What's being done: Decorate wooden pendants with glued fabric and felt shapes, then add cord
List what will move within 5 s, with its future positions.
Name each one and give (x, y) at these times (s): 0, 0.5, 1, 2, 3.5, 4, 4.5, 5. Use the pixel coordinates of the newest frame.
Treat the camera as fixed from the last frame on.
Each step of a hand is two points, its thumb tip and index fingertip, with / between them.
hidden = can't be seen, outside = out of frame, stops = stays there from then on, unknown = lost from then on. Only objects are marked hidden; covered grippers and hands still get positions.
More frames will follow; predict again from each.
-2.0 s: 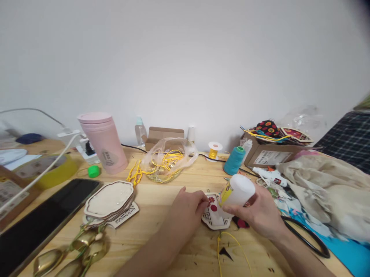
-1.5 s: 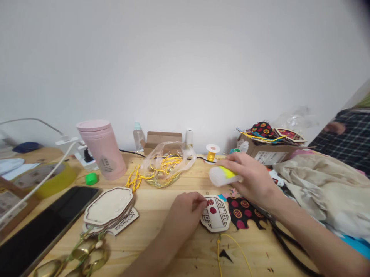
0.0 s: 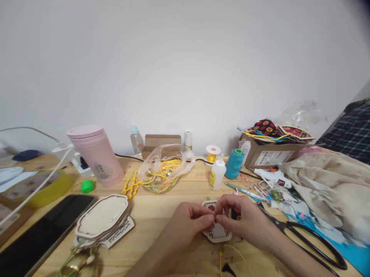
wooden lattice pendant with yellow cord: (217, 225) (217, 225) (217, 225) (217, 225) (215, 219) (217, 217) stops
small red fabric flower cutout: (214, 219) (220, 212) (221, 216) (221, 213) (217, 227) (218, 227) hidden hidden
left hand: (218, 216)/(220, 221) (218, 219)/(220, 204) (222, 216)/(224, 215) (222, 223)/(222, 226) (206, 229)/(212, 218) (209, 247)/(220, 227) (207, 261)/(217, 228) (211, 270)/(219, 225)
right hand: (219, 216)/(215, 216) (230, 215)/(227, 217) (231, 219)/(226, 222) (220, 211)/(222, 219) (221, 225)/(221, 224) (233, 235)/(221, 231) (232, 238)/(221, 232) (235, 224)/(223, 220)

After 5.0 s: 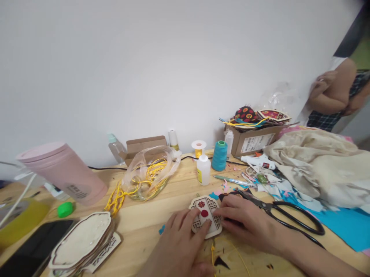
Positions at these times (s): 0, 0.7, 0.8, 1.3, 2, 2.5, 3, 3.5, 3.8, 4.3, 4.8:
left hand: (205, 269)/(210, 221) (208, 270)/(214, 223) (209, 270)/(215, 223) (204, 263)/(213, 226) (207, 269)/(214, 228) (201, 262)/(213, 229) (203, 266)/(213, 230) (201, 263)/(204, 223) (204, 264)/(205, 222) (200, 262)/(204, 222) (203, 265)/(203, 221)
right hand: (223, 218)/(212, 216) (224, 226)/(215, 226) (224, 226)/(215, 225) (224, 225)/(216, 225) (224, 228)/(215, 227) (225, 227)/(215, 226) (224, 226)/(215, 225) (221, 249)/(210, 233) (220, 245)/(210, 236) (226, 229)/(225, 237) (227, 256)/(211, 234)

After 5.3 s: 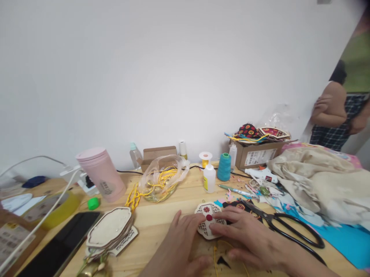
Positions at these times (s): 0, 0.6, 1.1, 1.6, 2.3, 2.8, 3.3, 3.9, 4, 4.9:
wooden lattice pendant with yellow cord: (209, 220) (211, 221) (211, 224) (216, 219) (220, 199) (202, 198) (207, 195) (213, 188) (212, 190) (202, 220)
small red fabric flower cutout: (213, 227) (213, 228) (214, 230) (217, 227) (222, 209) (205, 206) (209, 203) (213, 196) hidden hidden
right hand: (229, 259)/(209, 230) (264, 180)/(264, 192) (230, 211)/(231, 217) (228, 202)/(222, 199) (233, 206)/(223, 211) (220, 198)/(213, 203) (224, 193)/(213, 198) (229, 189)/(215, 190) unknown

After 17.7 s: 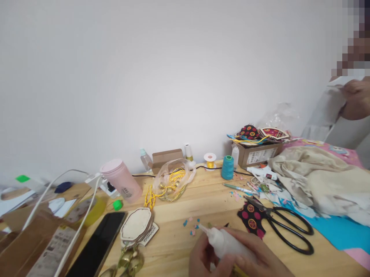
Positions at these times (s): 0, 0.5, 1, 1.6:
white glue bottle with yellow label: (230, 248) (246, 211) (257, 213) (260, 214)
wooden lattice pendant with yellow cord: hidden (227, 258) (222, 251) (219, 251)
left hand: (229, 253)/(222, 229) (233, 230)/(223, 211) (216, 247)/(216, 237) (205, 237)/(212, 235)
right hand: (237, 266)/(225, 231) (256, 213)/(250, 200) (265, 210)/(257, 200) (265, 213)/(258, 197)

